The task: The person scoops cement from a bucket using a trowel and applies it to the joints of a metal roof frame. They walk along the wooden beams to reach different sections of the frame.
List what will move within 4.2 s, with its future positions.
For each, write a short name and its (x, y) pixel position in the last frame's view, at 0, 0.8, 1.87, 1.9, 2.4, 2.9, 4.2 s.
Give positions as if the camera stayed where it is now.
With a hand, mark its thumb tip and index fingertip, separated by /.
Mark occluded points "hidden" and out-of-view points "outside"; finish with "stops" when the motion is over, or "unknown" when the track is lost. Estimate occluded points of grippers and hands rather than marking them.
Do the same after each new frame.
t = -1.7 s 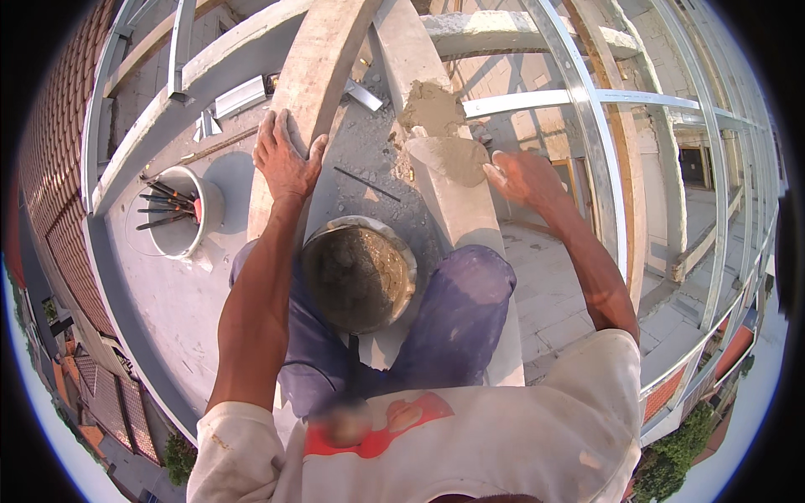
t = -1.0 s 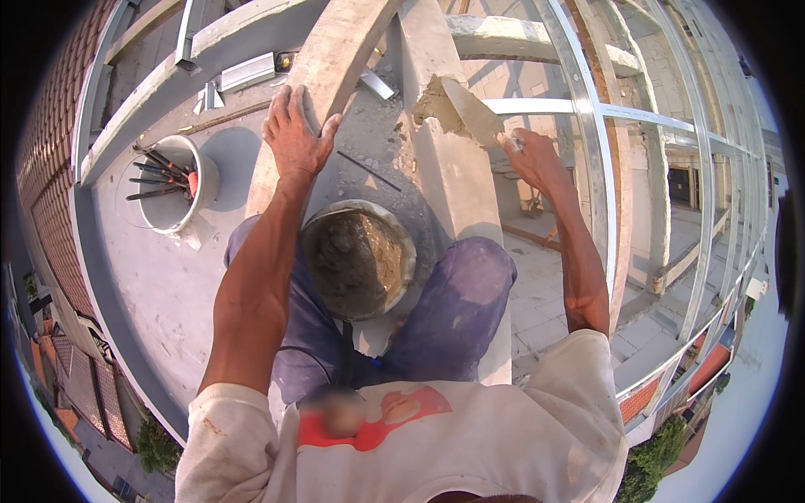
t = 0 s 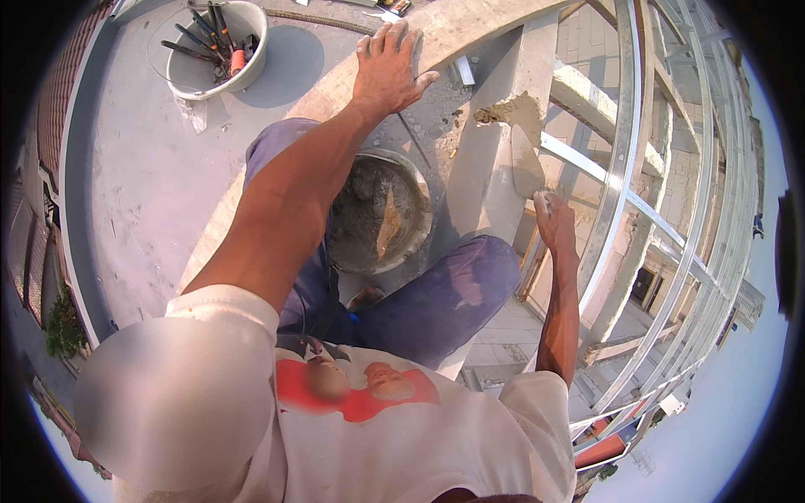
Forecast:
pointed cement trowel: (528, 170) (540, 273) hidden hidden hidden hidden hidden
long wooden plank: (421, 44) (421, 44) (421, 44) (421, 44) (421, 44) (421, 44) (401, 55)
left hand: (434, 73)/(416, 29) (259, 167)/(251, 152) (245, 168)/(254, 161) (243, 168)/(250, 160) (231, 180)/(225, 164) (249, 194)/(236, 164) (251, 241)/(226, 190)
right hand: (536, 195)/(542, 204) (513, 299)/(510, 299) (365, 211)/(367, 206) (363, 208)/(365, 203) (362, 202)/(364, 199) (366, 216)/(369, 207) (363, 86)/(387, 95)

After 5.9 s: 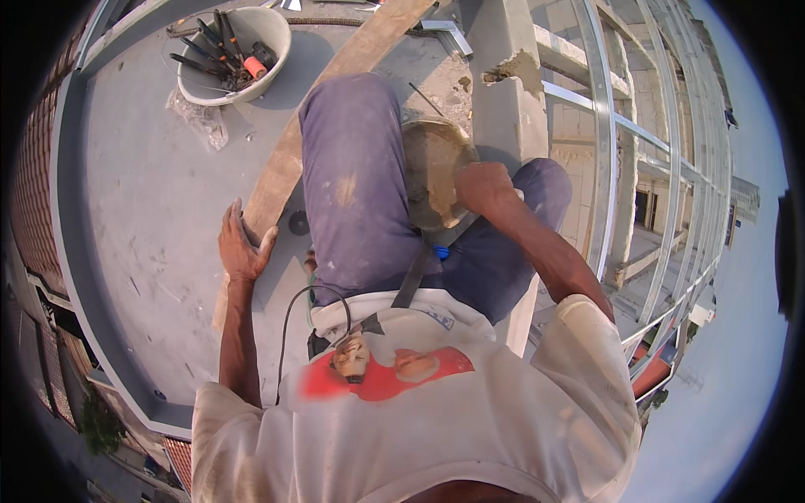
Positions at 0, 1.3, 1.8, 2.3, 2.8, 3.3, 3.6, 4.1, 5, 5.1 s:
pointed cement trowel: (443, 186) (461, 160) (463, 169) (465, 183) (442, 208) (447, 204) (442, 196) (424, 206) (442, 180) (440, 174)
bucket of wet cement: (434, 174) (434, 174) (434, 174) (436, 182) (448, 195) (441, 185) (428, 176) (423, 172) stops
long wooden plank: (314, 107) (340, 78) stops
left hand: (276, 229)/(237, 200) (300, 167)/(272, 130) (364, 103)/(364, 97) (405, 147)/(401, 141) (431, 180)/(429, 174) (446, 157)/(439, 153) (447, 142)/(434, 143) (443, 129)/(434, 135) (425, 123)/(410, 130) (434, 128)/(418, 134)
right hand: (473, 185)/(474, 186) (464, 193)/(468, 185) (486, 209)/(485, 200) (471, 209)/(478, 209) (446, 235)/(450, 234) (471, 230)/(458, 248) (462, 225)/(470, 231) (435, 224)/(446, 230) (459, 204)/(447, 225) (458, 201)/(452, 216)

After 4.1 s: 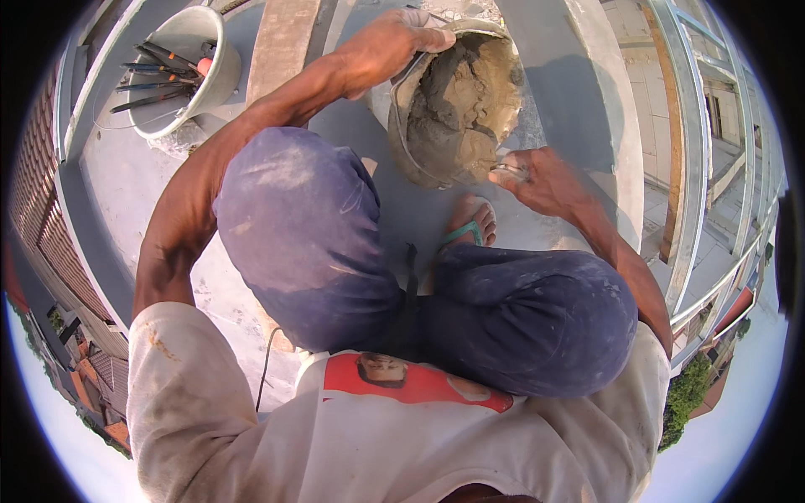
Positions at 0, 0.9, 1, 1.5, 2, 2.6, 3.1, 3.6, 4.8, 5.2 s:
pointed cement trowel: (473, 153) (485, 112) (481, 105) (475, 140) (451, 135) (470, 113) (478, 103) outside outside (458, 94)
bucket of wet cement: (453, 107) (441, 97) (452, 98) (457, 104) (439, 95) (409, 107) (390, 112) (397, 110) (390, 112) (390, 112)
left hand: (456, 38)/(448, 51) (425, 36)/(410, 55) (442, 39)/(424, 57) (446, 49)/(437, 62) (398, 43)/(396, 58) (331, 126)/(329, 129) (320, 145)/(309, 153) (312, 142)/(300, 143) (300, 156)/(306, 122) (316, 140)/(237, 75)
right hand: (495, 175)/(512, 179) (520, 140)/(511, 174) (518, 137)/(515, 159) (505, 173)/(519, 168) (482, 169)/(489, 169) (499, 151)/(511, 156) (504, 143)/(518, 140) (513, 8)/(520, 25) (543, 3)/(543, 18) (510, 131)/(524, 114)

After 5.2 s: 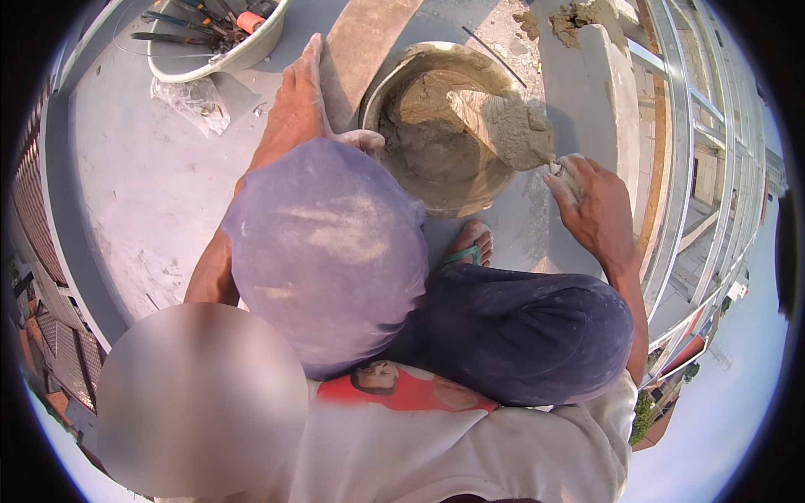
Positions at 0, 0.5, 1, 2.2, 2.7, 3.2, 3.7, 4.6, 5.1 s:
pointed cement trowel: (516, 132) (447, 144) (453, 143) (466, 160) (513, 46) (551, 71) (548, 28) (580, 69) (541, 31)
right hand: (554, 178)/(566, 165) (473, 175)/(485, 169) (497, 172)/(508, 167) (500, 196)/(504, 189) (554, 90)/(545, 102) (559, 100)/(552, 114) (543, 44)/(541, 56) (573, 103)/(567, 107) (581, 71)/(567, 81)

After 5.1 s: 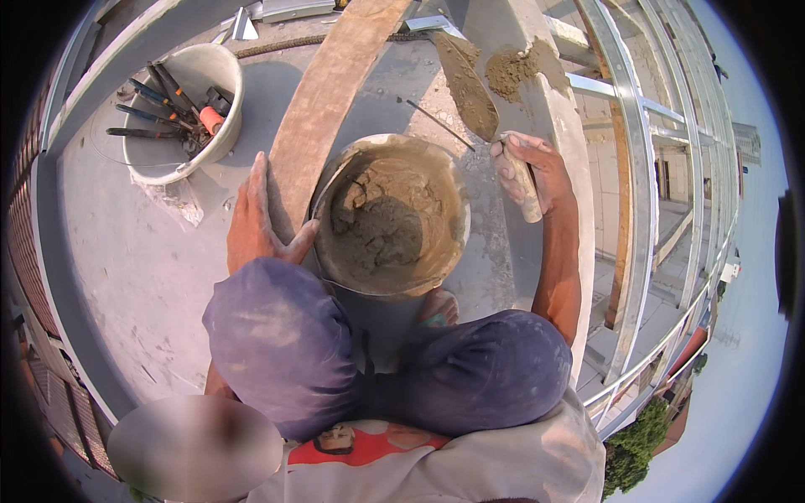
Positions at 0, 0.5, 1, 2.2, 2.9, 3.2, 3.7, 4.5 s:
pointed cement trowel: (473, 101) (492, 132) (520, 121) (494, 109) (530, 101) (523, 124) (515, 97) (496, 111)
right hand: (515, 135)/(502, 147) (500, 160)/(502, 171) (519, 155)/(516, 163) (481, 144)/(499, 139) (508, 128)/(515, 133) (492, 154)/(506, 157) (493, 120)/(506, 124) (483, 141)/(494, 148)

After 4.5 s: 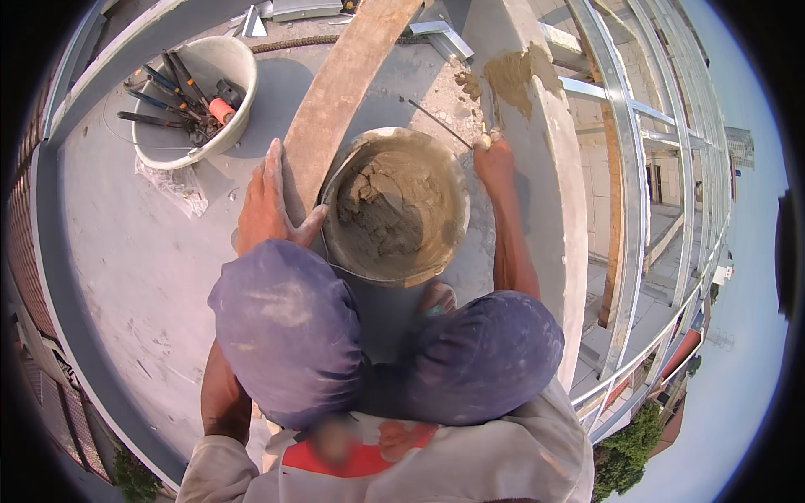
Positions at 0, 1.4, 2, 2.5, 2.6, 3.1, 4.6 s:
pointed cement trowel: (491, 111) (530, 126) (513, 141) (544, 88) (546, 83) (549, 86) (476, 225)
left hand: (313, 212)/(272, 141) (318, 212)/(275, 142) (311, 213)/(266, 143) (316, 213)/(271, 142) (312, 213)/(268, 143) (315, 215)/(270, 143) (386, 186)/(408, 125)
right hand: (478, 139)/(489, 146) (506, 158)/(505, 160) (504, 182)/(508, 187) (564, 116)/(574, 122) (563, 106)/(572, 113) (563, 111)/(568, 128) (477, 284)/(476, 277)

